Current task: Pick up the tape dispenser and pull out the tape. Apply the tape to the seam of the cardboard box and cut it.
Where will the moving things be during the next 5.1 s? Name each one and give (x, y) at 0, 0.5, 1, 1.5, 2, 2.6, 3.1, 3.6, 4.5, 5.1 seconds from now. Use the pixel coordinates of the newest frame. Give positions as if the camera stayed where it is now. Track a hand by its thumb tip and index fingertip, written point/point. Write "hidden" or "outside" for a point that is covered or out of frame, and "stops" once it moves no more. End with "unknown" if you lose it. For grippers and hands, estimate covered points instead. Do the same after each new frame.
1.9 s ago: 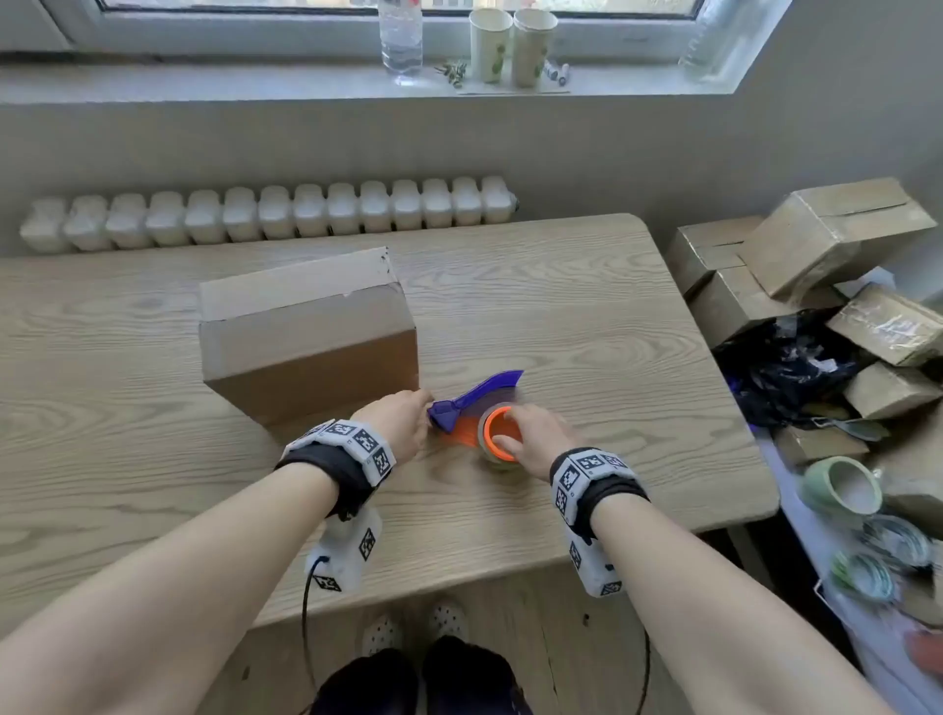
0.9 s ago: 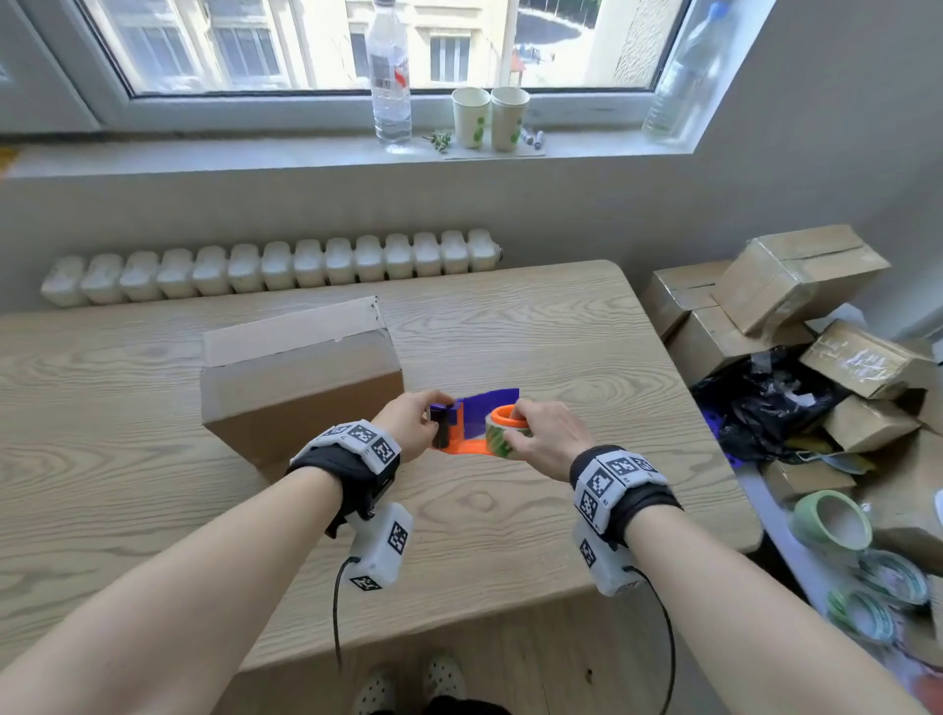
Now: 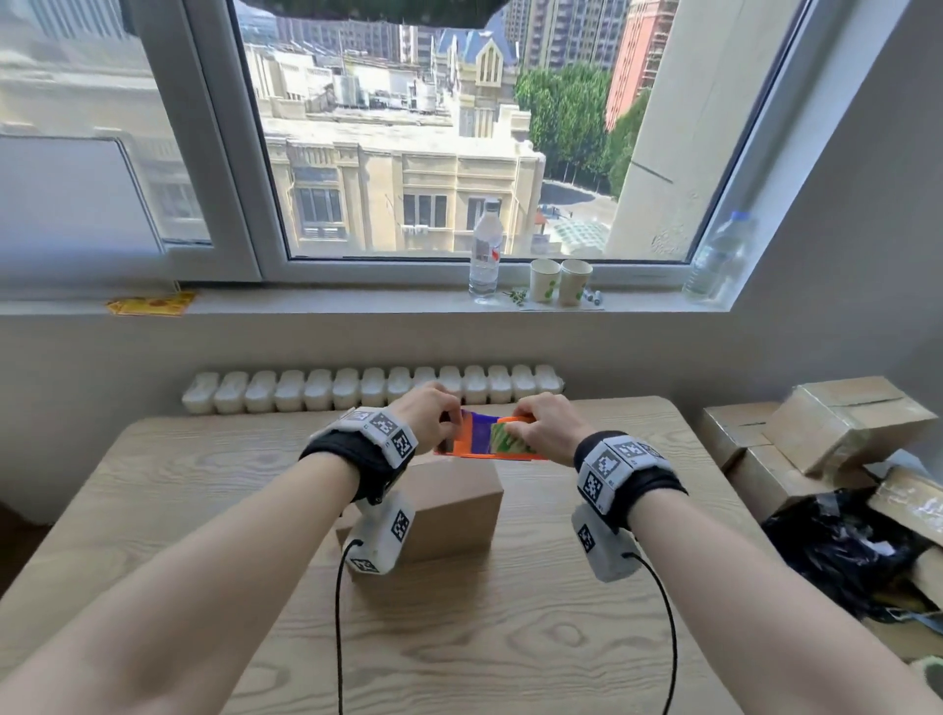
orange and blue tape dispenser: (491, 436) (458, 432) (469, 433) (496, 427) (546, 424) (545, 452) (528, 457) (523, 462) (525, 472) (518, 479)
brown cardboard box: (439, 506) (439, 506) (439, 506) (439, 506) (439, 506) (439, 506) (439, 506) (439, 506) (439, 506) (428, 465)
left hand: (461, 426)/(458, 426) (395, 430)/(413, 385) (381, 402)/(384, 409) (371, 388)/(375, 398) (336, 418)/(339, 426) (314, 469)/(319, 472) (308, 481)/(312, 485) (323, 492)/(326, 490) (344, 463)/(336, 454) (409, 479)/(390, 444)
right hand: (509, 423)/(515, 433) (464, 415)/(492, 425) (471, 401)/(486, 413) (483, 394)/(512, 407) (519, 396)/(545, 406) (516, 423)/(536, 430) (496, 433)/(524, 438) (487, 445)/(521, 446) (493, 443)/(525, 452) (489, 446)/(523, 456)

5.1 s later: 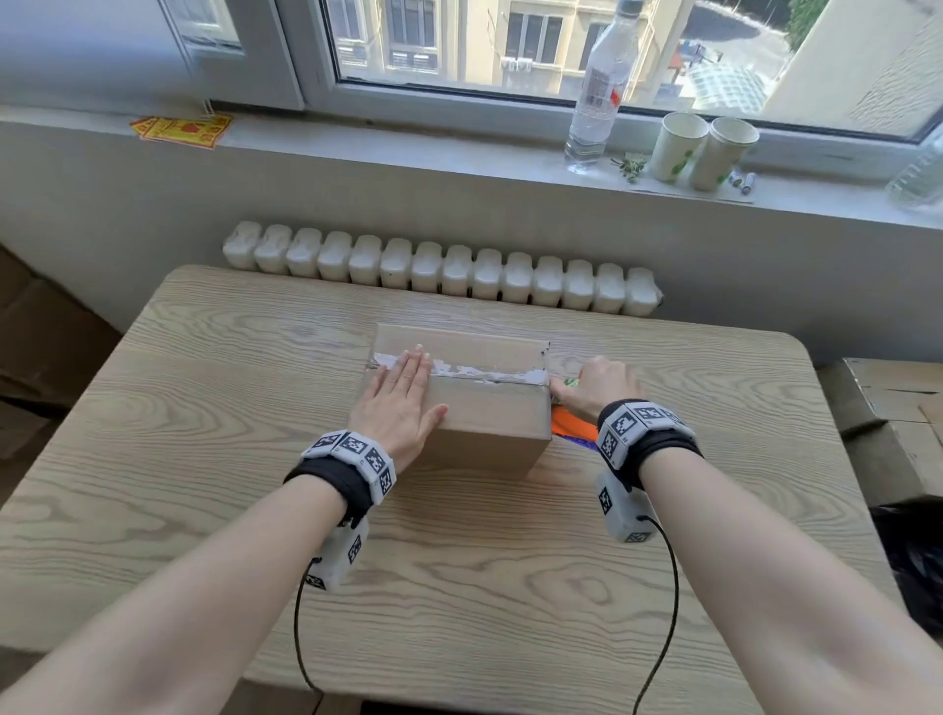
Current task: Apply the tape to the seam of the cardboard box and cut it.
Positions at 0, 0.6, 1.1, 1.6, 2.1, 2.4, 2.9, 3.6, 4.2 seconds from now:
orange and blue tape dispenser: (575, 423) (572, 424) (569, 423) (585, 434) (646, 472) (645, 457) (615, 432) (602, 413) (635, 450)
brown cardboard box: (463, 395) (449, 391) (444, 393) (433, 379) (431, 371) stops
left hand: (441, 400)/(425, 351) (521, 406)/(512, 358) (556, 434)/(537, 366) (523, 438)/(533, 373) (513, 432)/(528, 370) (515, 433)/(531, 371) (514, 425)/(532, 372) (514, 423)/(535, 373) (515, 434)/(535, 371)
right hand: (547, 376)/(588, 397) (552, 377)/(583, 392) (548, 377)/(576, 396) (568, 394)/(587, 414) (636, 428)/(646, 447) (640, 438)/(648, 448) (624, 388)/(661, 411) (613, 384)/(647, 404) (618, 403)/(671, 423)

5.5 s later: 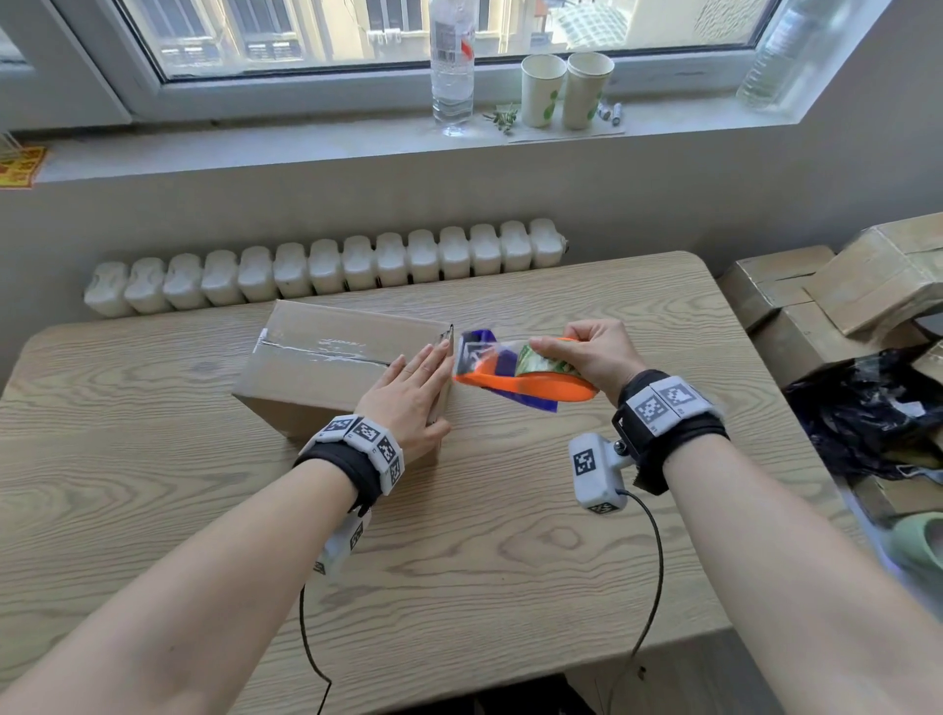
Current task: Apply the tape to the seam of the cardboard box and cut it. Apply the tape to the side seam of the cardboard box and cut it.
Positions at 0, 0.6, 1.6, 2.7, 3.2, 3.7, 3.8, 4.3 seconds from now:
orange and blue tape dispenser: (523, 373) (544, 365) (520, 376) (499, 352) (545, 345) (560, 393) (550, 403) (518, 412)
brown cardboard box: (346, 369) (349, 363) (405, 353) stops
left hand: (447, 416)/(457, 350) (437, 420)/(465, 367) (402, 372)/(429, 334) (396, 354)/(400, 321) (389, 341)/(386, 338) (358, 386)/(351, 377) (355, 400)/(347, 393) (346, 401)/(336, 407)
right hand: (530, 337)/(568, 353) (552, 324)/(595, 345) (514, 329)/(556, 346) (494, 309)/(516, 331) (511, 310)/(536, 328) (515, 353)/(553, 368) (505, 361)/(547, 374) (473, 370)/(524, 370)

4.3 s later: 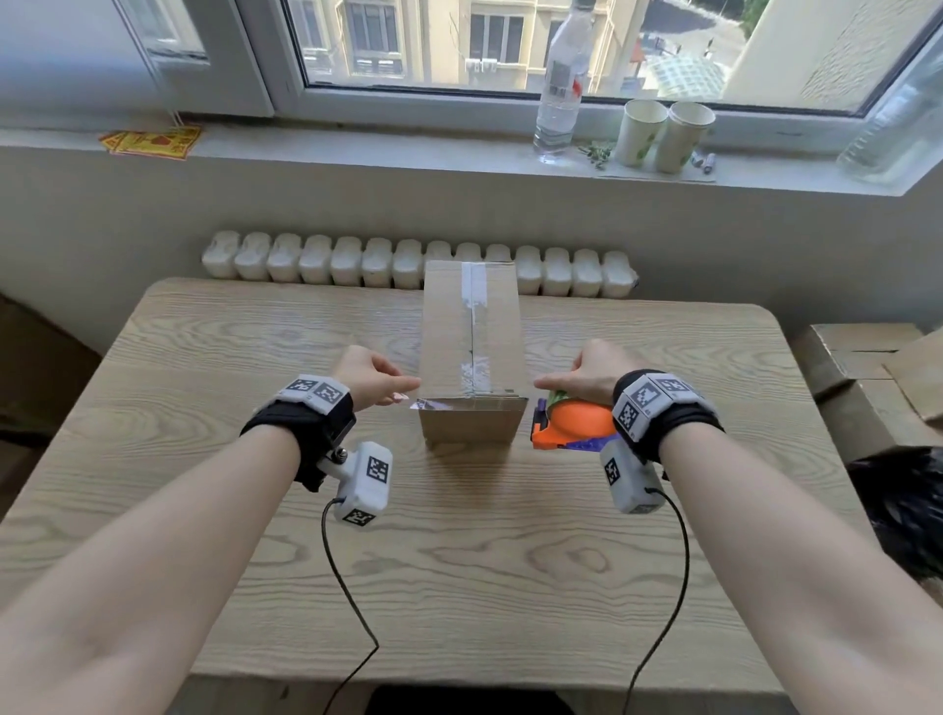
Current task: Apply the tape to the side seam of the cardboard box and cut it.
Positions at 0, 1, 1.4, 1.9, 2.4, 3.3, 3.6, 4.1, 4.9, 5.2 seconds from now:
orange and blue tape dispenser: (573, 423) (565, 426) (570, 424) (581, 426) (619, 445) (648, 437) (638, 431) (619, 419) (630, 441) (636, 457)
brown cardboard box: (473, 354) (473, 354) (472, 348) (474, 342) (480, 340) (484, 336) stops
left hand: (416, 383)/(407, 387) (425, 375)/(397, 367) (511, 413)/(519, 382) (520, 419)/(527, 377) (511, 420)/(527, 378) (529, 436)/(539, 380) (530, 434)/(542, 377) (522, 440)/(544, 380) (514, 440)/(543, 381) (512, 440)/(544, 381)
right hand: (537, 377)/(586, 385) (539, 377)/(576, 389) (561, 378)/(574, 391) (571, 388)/(585, 395) (581, 397)/(629, 415) (639, 385)/(679, 407) (644, 381)/(659, 402) (623, 383)/(663, 401) (629, 395)/(668, 418) (628, 410)/(672, 430)

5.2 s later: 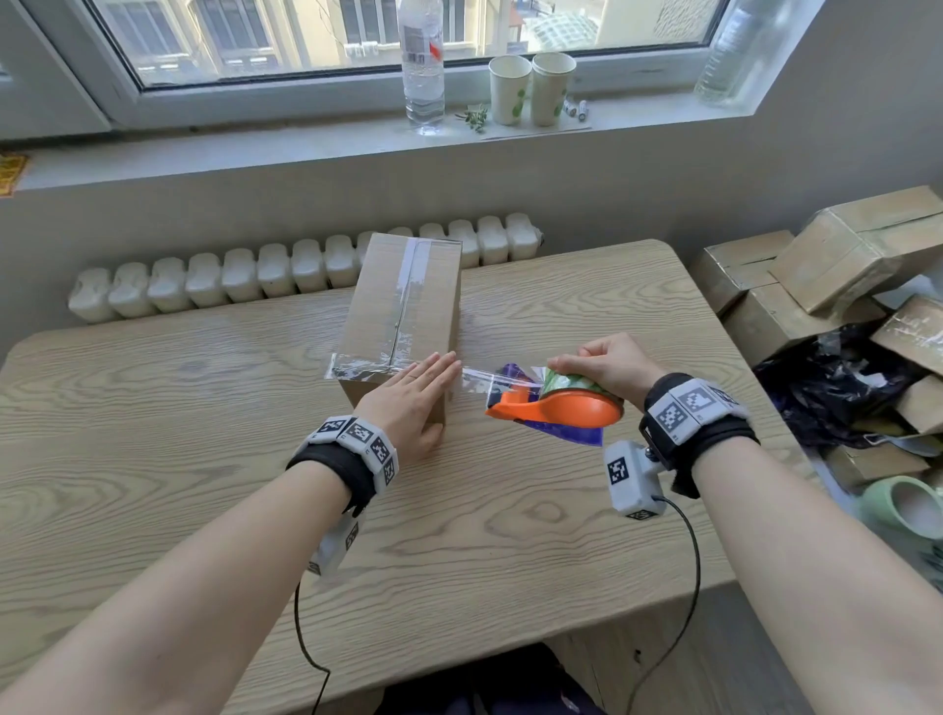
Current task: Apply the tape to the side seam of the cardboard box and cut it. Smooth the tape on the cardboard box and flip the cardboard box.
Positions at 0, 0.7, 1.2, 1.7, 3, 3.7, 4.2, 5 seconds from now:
orange and blue tape dispenser: (554, 404) (527, 385) (525, 387) (537, 371) (501, 425) (486, 435) stops
left hand: (442, 418)/(461, 353) (444, 423)/(463, 352) (444, 422)/(463, 354) (444, 421)/(471, 384) (353, 393)/(339, 353) (361, 385)/(360, 361) (375, 378)/(367, 355) (368, 373)/(369, 366)
right hand: (544, 361)/(585, 371) (535, 350)/(575, 362) (535, 351)/(578, 364) (539, 333)/(579, 354) (508, 469)/(500, 452) (462, 366)/(461, 338) (447, 367)/(445, 343) (453, 368)/(449, 351)

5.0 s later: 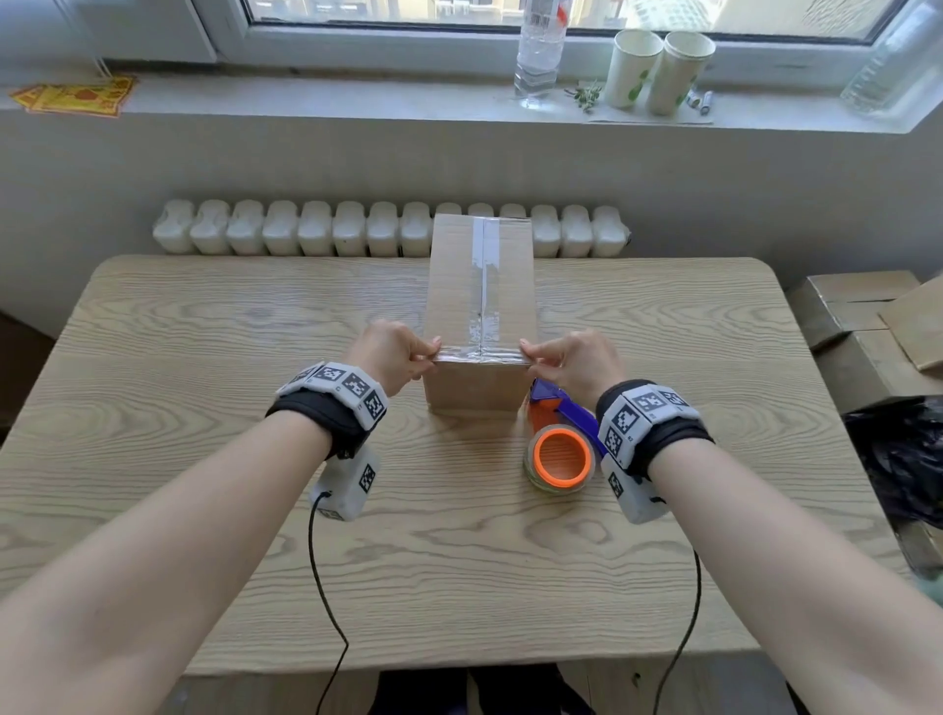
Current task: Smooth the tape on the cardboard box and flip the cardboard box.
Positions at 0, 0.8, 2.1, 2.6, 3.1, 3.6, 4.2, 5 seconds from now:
orange and blue tape dispenser: (561, 442) (561, 442) (561, 442) (561, 442) (561, 442) (561, 442) (564, 472) (604, 410)
brown cardboard box: (480, 313) (475, 310) (448, 315) (432, 338) (432, 339) (453, 326) (467, 325) (456, 318)
left hand: (436, 356)/(437, 348) (426, 354)/(433, 335) (466, 415)/(431, 353) (362, 402)/(388, 342) (423, 392)/(424, 368) (441, 373)/(426, 347) (472, 386)/(489, 346) (446, 364)/(468, 334)
right hand: (525, 366)/(522, 348) (530, 394)/(489, 334) (484, 361)/(443, 305) (484, 303)/(495, 264) (488, 312)/(503, 267) (504, 345)/(528, 312) (524, 404)/(541, 400) (593, 436)/(603, 437)

